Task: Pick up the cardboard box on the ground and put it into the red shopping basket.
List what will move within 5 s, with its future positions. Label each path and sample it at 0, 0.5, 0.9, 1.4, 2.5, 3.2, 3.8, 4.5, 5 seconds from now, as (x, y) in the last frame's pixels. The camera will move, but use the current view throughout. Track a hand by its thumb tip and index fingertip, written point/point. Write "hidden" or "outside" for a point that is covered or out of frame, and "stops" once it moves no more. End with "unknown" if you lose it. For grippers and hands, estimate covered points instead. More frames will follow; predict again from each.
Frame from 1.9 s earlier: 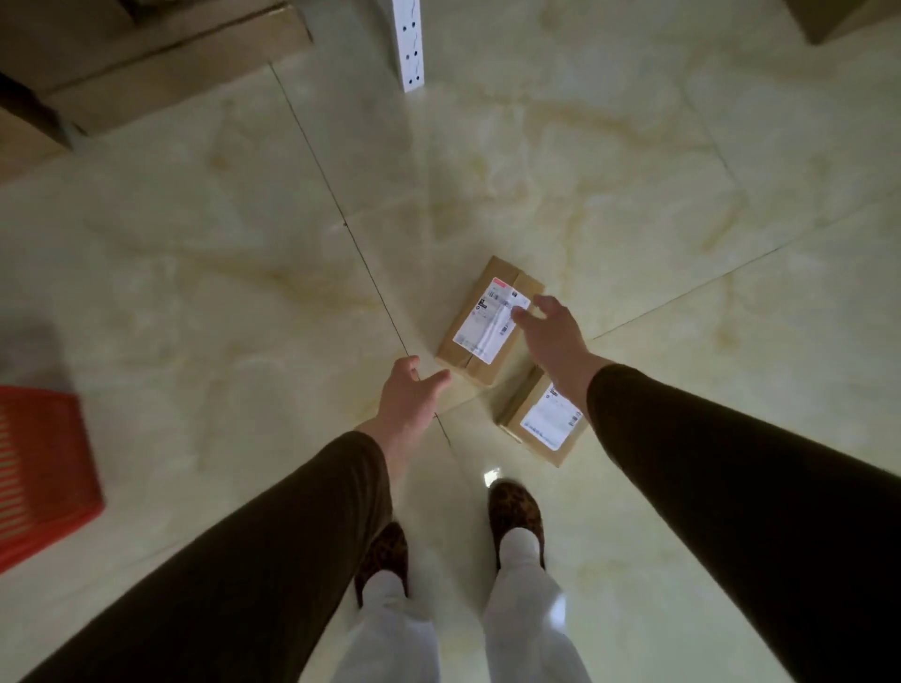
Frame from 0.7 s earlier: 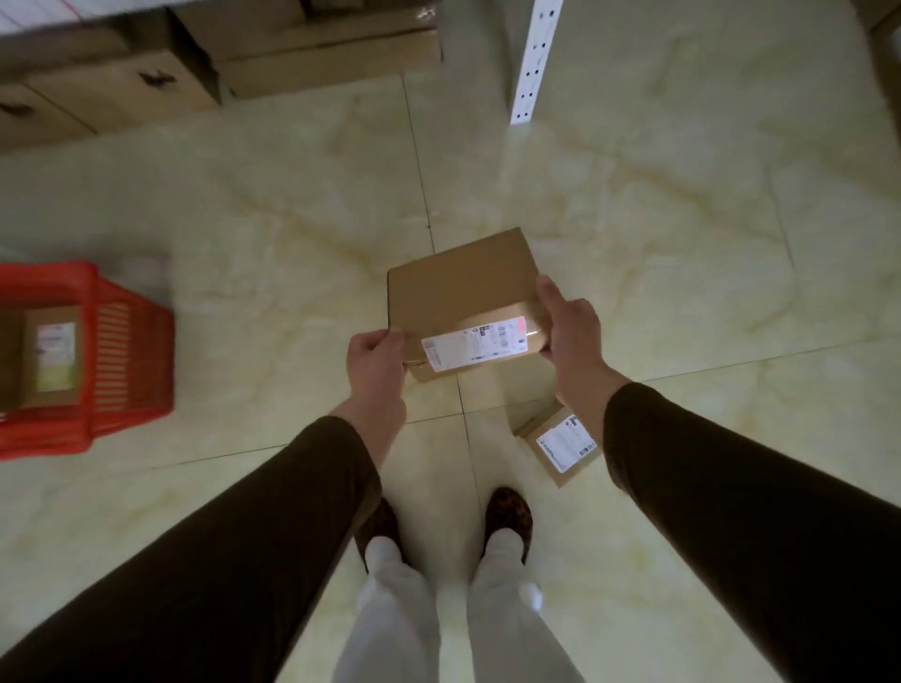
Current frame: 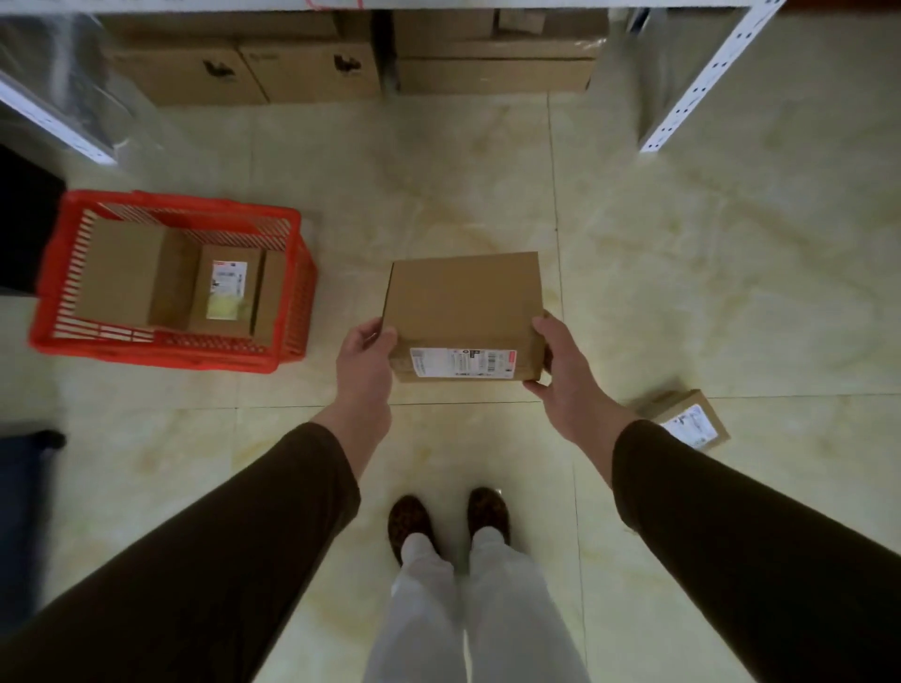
larger cardboard box with a label on its narrow side: (465, 317) (327, 320) (206, 318) (175, 302) (201, 289) (217, 285) (208, 282) stops
left hand: (392, 334)/(388, 322) (252, 338)/(242, 329) (116, 326)/(111, 321) (103, 309)/(103, 308) (146, 267)/(154, 260) (157, 304)/(154, 268) (139, 311)/(136, 269) (329, 351)/(332, 301) (464, 372)/(467, 330)
right hand: (534, 323)/(523, 316) (378, 313)/(382, 314) (246, 302)/(252, 312) (186, 237)/(195, 275) (197, 281)/(228, 309) (209, 303)/(235, 303) (201, 306)/(228, 302) (398, 377)/(421, 376) (549, 404)/(557, 406)

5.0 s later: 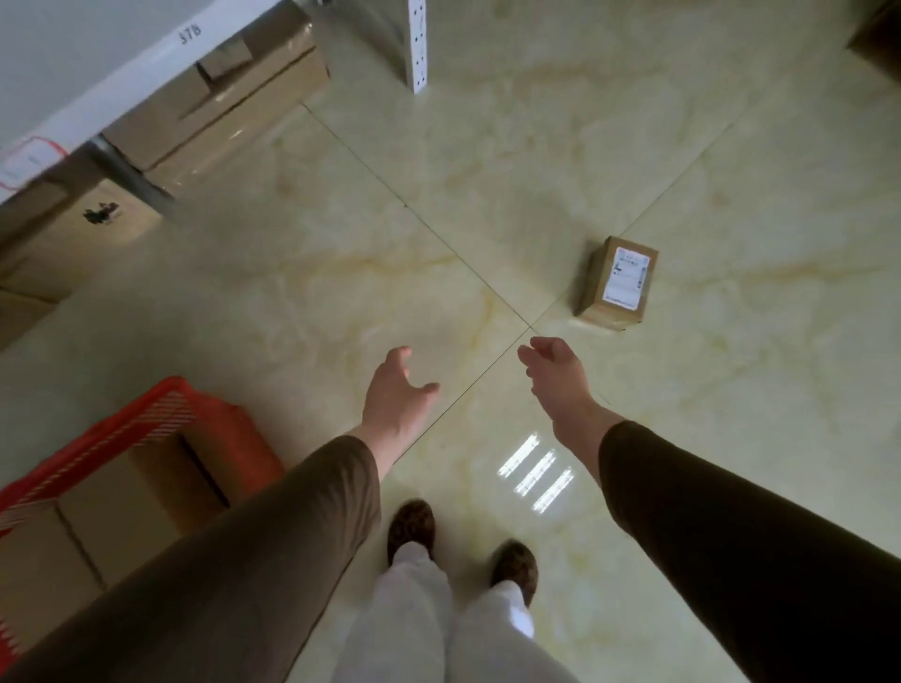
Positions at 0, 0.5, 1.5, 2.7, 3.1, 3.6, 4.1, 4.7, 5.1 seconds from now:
small cardboard box with a wide white label: (618, 283) (618, 283) (610, 287) (447, 328) (362, 394) (231, 504) (175, 517) (144, 519) (173, 498)
left hand: (437, 383)/(409, 348) (600, 331)/(564, 309) (614, 279)/(593, 275) (442, 375)/(423, 357) (353, 455)/(329, 439) (195, 592)/(175, 576) (125, 593)/(107, 564) (41, 561)/(9, 535) (92, 507)/(83, 473)
right hand: (523, 347)/(529, 343) (672, 298)/(665, 304) (644, 287)/(636, 287) (496, 316)/(481, 295) (398, 379)/(382, 358) (250, 504)/(239, 477) (147, 526)/(167, 445) (156, 536)/(182, 517) (167, 549)/(204, 524)

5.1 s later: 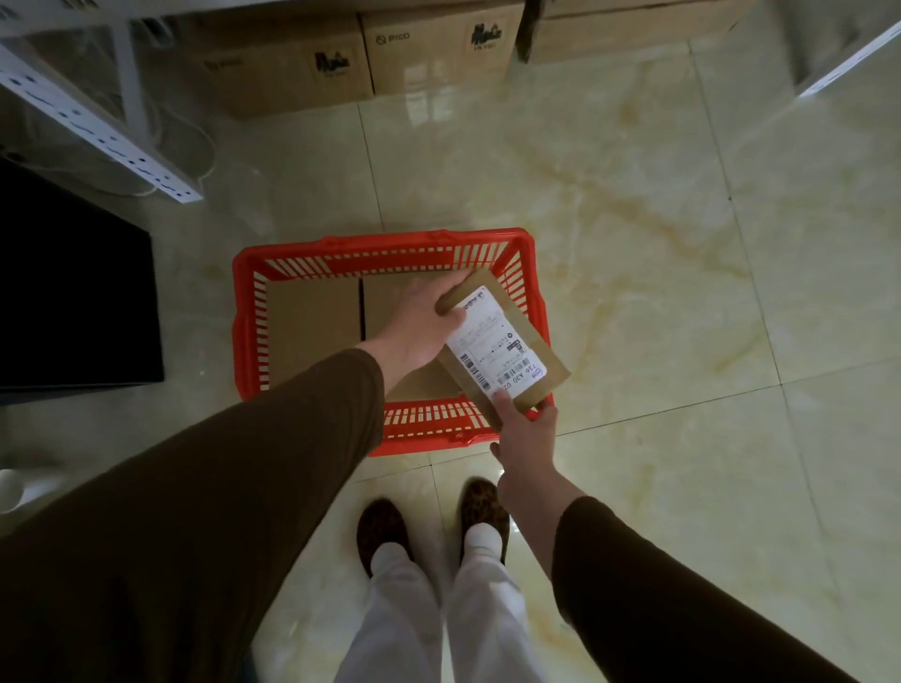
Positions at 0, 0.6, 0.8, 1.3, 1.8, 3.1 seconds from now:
small cardboard box with a wide white label: (497, 346) (510, 336) (513, 333) (508, 339) (492, 332) (487, 319)
left hand: (467, 311)/(482, 276) (489, 288)/(501, 268) (485, 286)/(494, 263) (476, 292)/(490, 272) (458, 295)/(469, 266) (440, 312)/(436, 256)
right hand: (501, 393)/(525, 390) (501, 376)/(507, 389) (505, 379)/(516, 386) (491, 389)/(514, 397) (511, 366)/(495, 379) (508, 349)/(516, 364)

